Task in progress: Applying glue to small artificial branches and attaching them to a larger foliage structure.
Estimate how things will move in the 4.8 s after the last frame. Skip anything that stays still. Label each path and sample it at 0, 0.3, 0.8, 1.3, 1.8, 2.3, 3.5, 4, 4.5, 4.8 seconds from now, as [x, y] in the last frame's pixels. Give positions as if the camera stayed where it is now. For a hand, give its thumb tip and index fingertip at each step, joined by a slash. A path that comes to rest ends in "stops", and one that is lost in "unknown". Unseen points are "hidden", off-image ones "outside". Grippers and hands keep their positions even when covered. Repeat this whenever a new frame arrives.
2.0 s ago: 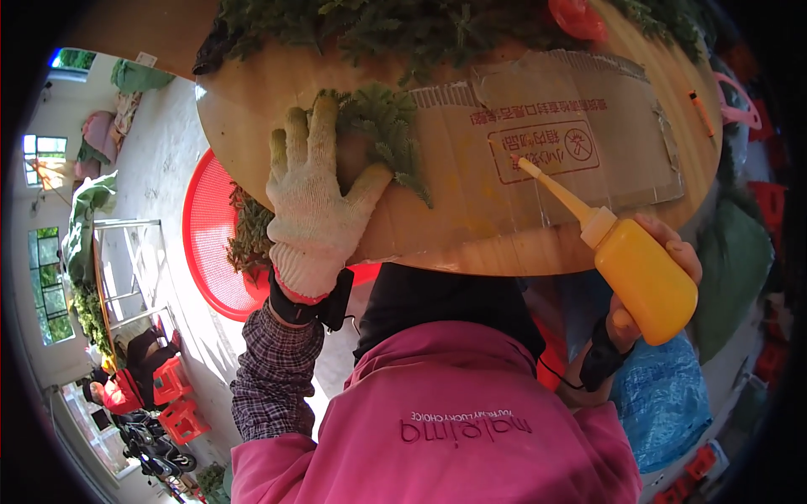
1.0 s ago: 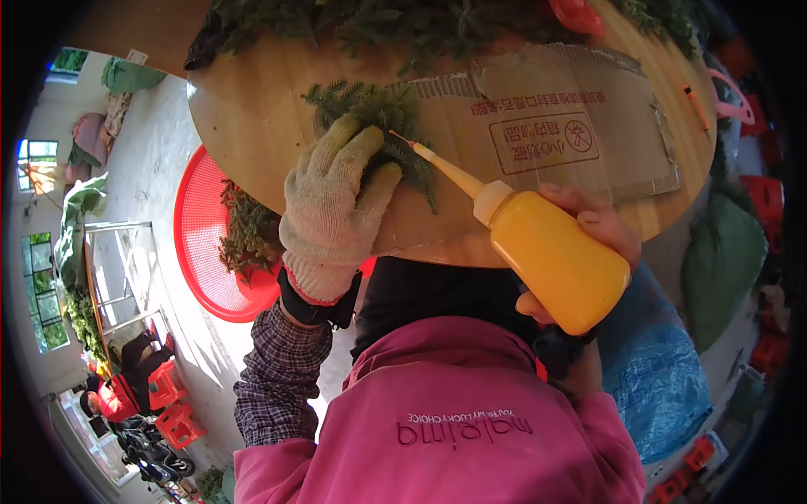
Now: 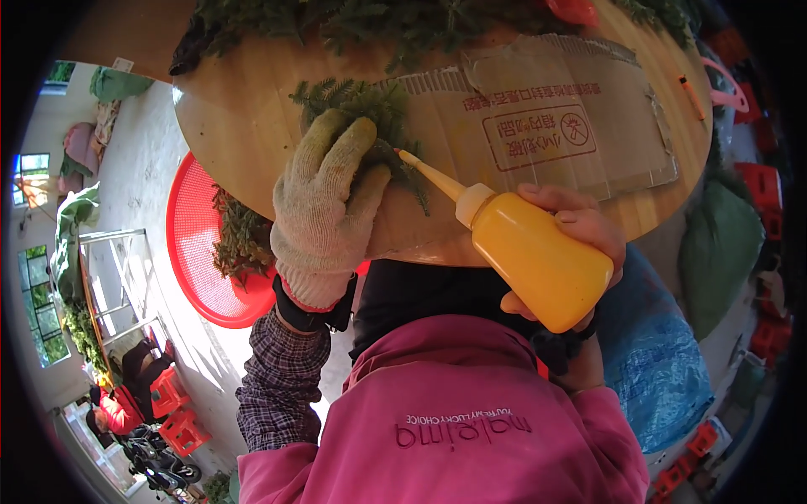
yellow glue squeeze bottle: [538, 256] [541, 260] [546, 270] [558, 284] [561, 293] [556, 297] [575, 323] [577, 333] [618, 335] [624, 316]
small artificial fir sprig: [367, 118] [365, 122] [366, 123] [368, 124] [372, 125] [367, 128] [370, 132] [370, 134] [415, 131] [343, 105]
left hand: [373, 170]/[367, 132] [367, 169]/[370, 138] [368, 176]/[370, 150] [366, 173]/[368, 152] [365, 175]/[366, 146] [384, 208]/[390, 176] [388, 208]/[389, 183] [390, 208]/[393, 186] [401, 171]/[397, 143] [277, 127]/[303, 91]
right hand: [485, 304]/[559, 218] [486, 308]/[560, 221] [493, 318]/[567, 235] [500, 330]/[580, 250] [505, 335]/[585, 260] [502, 336]/[581, 262] [519, 366]/[599, 293] [524, 376]/[602, 304] [566, 390]/[643, 305] [579, 376]/[657, 287]

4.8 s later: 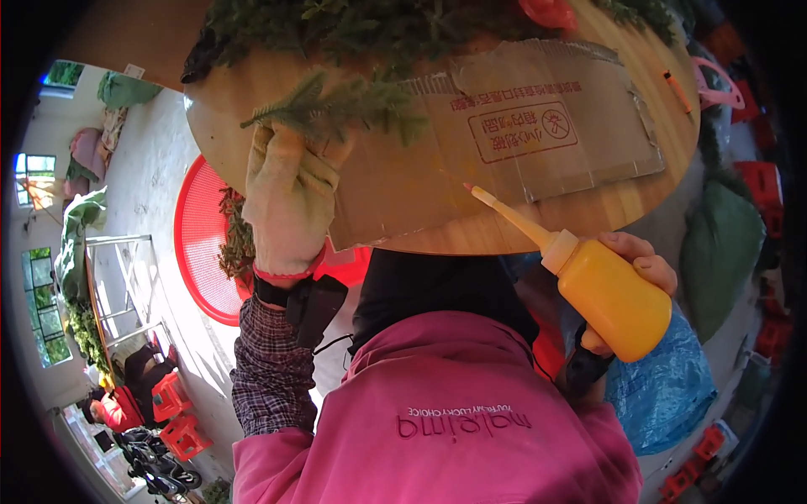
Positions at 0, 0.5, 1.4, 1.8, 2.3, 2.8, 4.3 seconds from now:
yellow glue squeeze bottle: [610, 295] [601, 282] [606, 281] [619, 288] [603, 270] [544, 225] [503, 198]
small artificial fir sprig: [340, 108] [289, 141] [336, 137] [383, 158] [370, 152] [372, 148] hidden
left hand: [282, 128]/[305, 97] [213, 145]/[235, 114] [335, 161]/[326, 117] [343, 156]/[385, 122] [343, 182]/[334, 141] [355, 180]/[349, 151] unknown
right hand: [570, 358]/[641, 264] [558, 348]/[630, 249] [589, 365]/[632, 247] [598, 369]/[650, 252] [561, 342]/[629, 238] [503, 294]/[570, 176] [466, 264]/[518, 149]

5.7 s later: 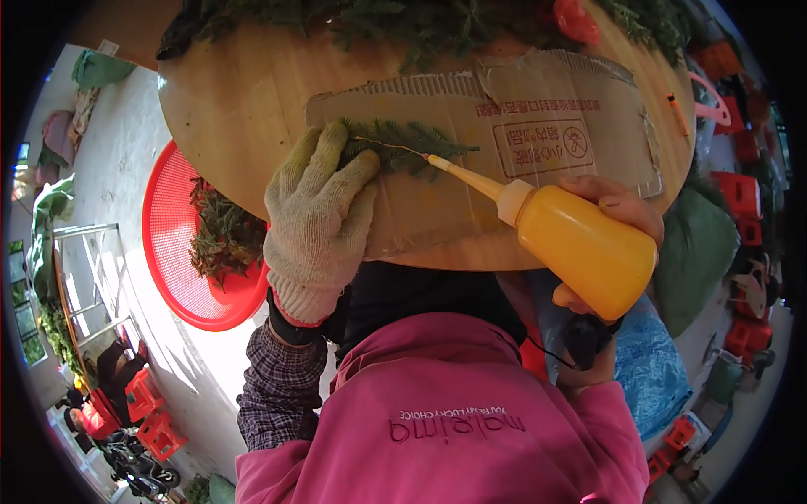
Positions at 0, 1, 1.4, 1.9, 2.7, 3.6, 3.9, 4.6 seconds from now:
yellow glue squeeze bottle: [583, 247] [608, 255] [614, 257] [622, 257] [648, 232] [672, 200] [672, 198] [659, 209]
small artificial fir sprig: hidden [402, 150] [400, 151] [403, 151] [199, 193] hidden hidden hidden
round red mesh basket: [211, 237] [211, 237] [211, 237] [211, 237] [211, 237] [218, 224] [221, 224] [246, 229]
red plastic stool: [325, 288] [325, 288] [325, 288] [325, 288] [325, 288] [304, 246] [311, 245] [337, 258]
right hand: [531, 305]/[606, 202] [566, 312]/[633, 210] [573, 315]/[638, 219] [593, 311]/[642, 216] [646, 274]/[663, 195] [681, 228]/[673, 182] [683, 230]/[670, 177] [668, 241]/[662, 185]

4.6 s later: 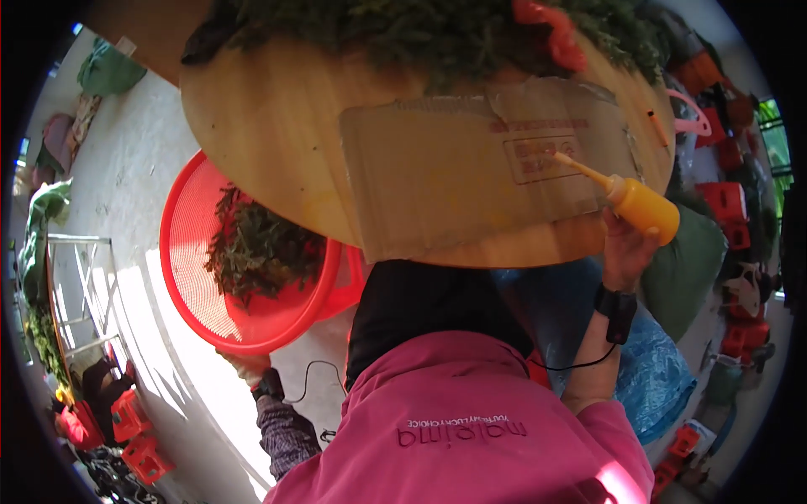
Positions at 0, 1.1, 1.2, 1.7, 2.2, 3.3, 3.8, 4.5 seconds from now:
yellow glue squeeze bottle: [644, 210] [629, 219] [628, 225] [636, 226] [639, 227] [549, 264] stops
small artificial fir sprig: hidden hidden hidden [382, 102] [444, 157] stops
round red mesh basket: [250, 252] [278, 266] stops
left hand: [254, 339]/[227, 335] outside outside [364, 137]/[362, 108] [440, 198]/[430, 163] [434, 188]/[427, 148] [431, 187]/[425, 147] [426, 184]/[423, 147]
right hand: [656, 235]/[645, 190] [640, 244]/[636, 195] [639, 246]/[635, 197] [645, 252]/[635, 198] [650, 257]/[641, 196] [500, 296]/[571, 245] [491, 291]/[565, 236] [490, 293]/[567, 239]

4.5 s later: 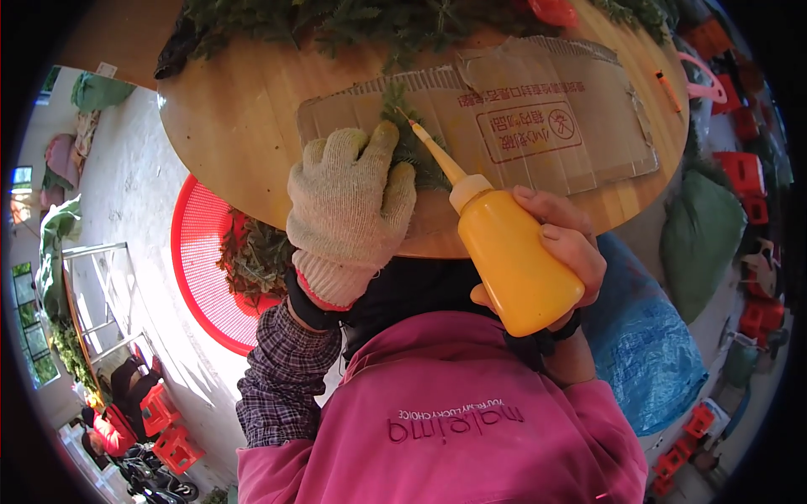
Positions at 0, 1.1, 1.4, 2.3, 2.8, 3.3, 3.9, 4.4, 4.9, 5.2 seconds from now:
yellow glue squeeze bottle: [517, 257] [530, 269] [537, 276] [571, 305] [581, 313] [605, 325] [630, 286] [601, 252] [592, 255] [608, 261]
small artificial fir sprig: [406, 139] [407, 136] [406, 137] [408, 141] [412, 143] [412, 147] [279, 191] hidden hidden hidden
left hand: [394, 169]/[387, 130] [393, 168]/[386, 129] [393, 169]/[386, 130] [393, 169]/[386, 131] [389, 165]/[387, 125] [390, 168]/[390, 141] [264, 222]/[256, 191] [211, 44]/[200, 27] [241, 36]/[235, 23] [309, 110]/[301, 88]
right hand: [459, 290]/[543, 232] [476, 299]/[552, 244] [482, 320]/[562, 250] [516, 340]/[595, 281] [532, 349]/[606, 289] [558, 370]/[632, 303] [611, 347]/[660, 252] [569, 321]/[626, 227] [546, 313]/[615, 226] [572, 326]/[627, 227]

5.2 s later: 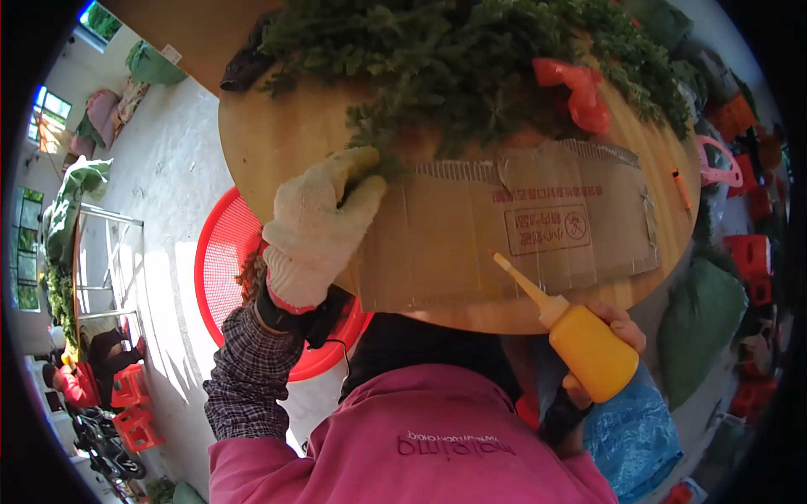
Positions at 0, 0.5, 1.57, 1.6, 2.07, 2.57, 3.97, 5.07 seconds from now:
yellow glue squeeze bottle: [591, 349] [602, 350] [599, 354] [598, 354] [578, 367] [518, 337] [529, 361] [539, 385]
small artificial fir sprig: [382, 154] [412, 197] [424, 238] [428, 239] [427, 236] [428, 232] hidden [432, 234]
forked artificial fir sprig: [373, 122] [375, 154] [365, 159] stops
left hand: [367, 180]/[362, 156] [414, 250]/[402, 209] [421, 270]/[412, 230] [425, 273]/[417, 229] [418, 267]/[403, 220] [420, 265]/[400, 211] unknown
right hand: [552, 400]/[614, 322] [571, 407]/[630, 320] [570, 411]/[627, 323] [572, 412]/[626, 322] [528, 412]/[609, 343] [466, 366]/[542, 314] [481, 381]/[552, 342] [490, 406]/[563, 370]

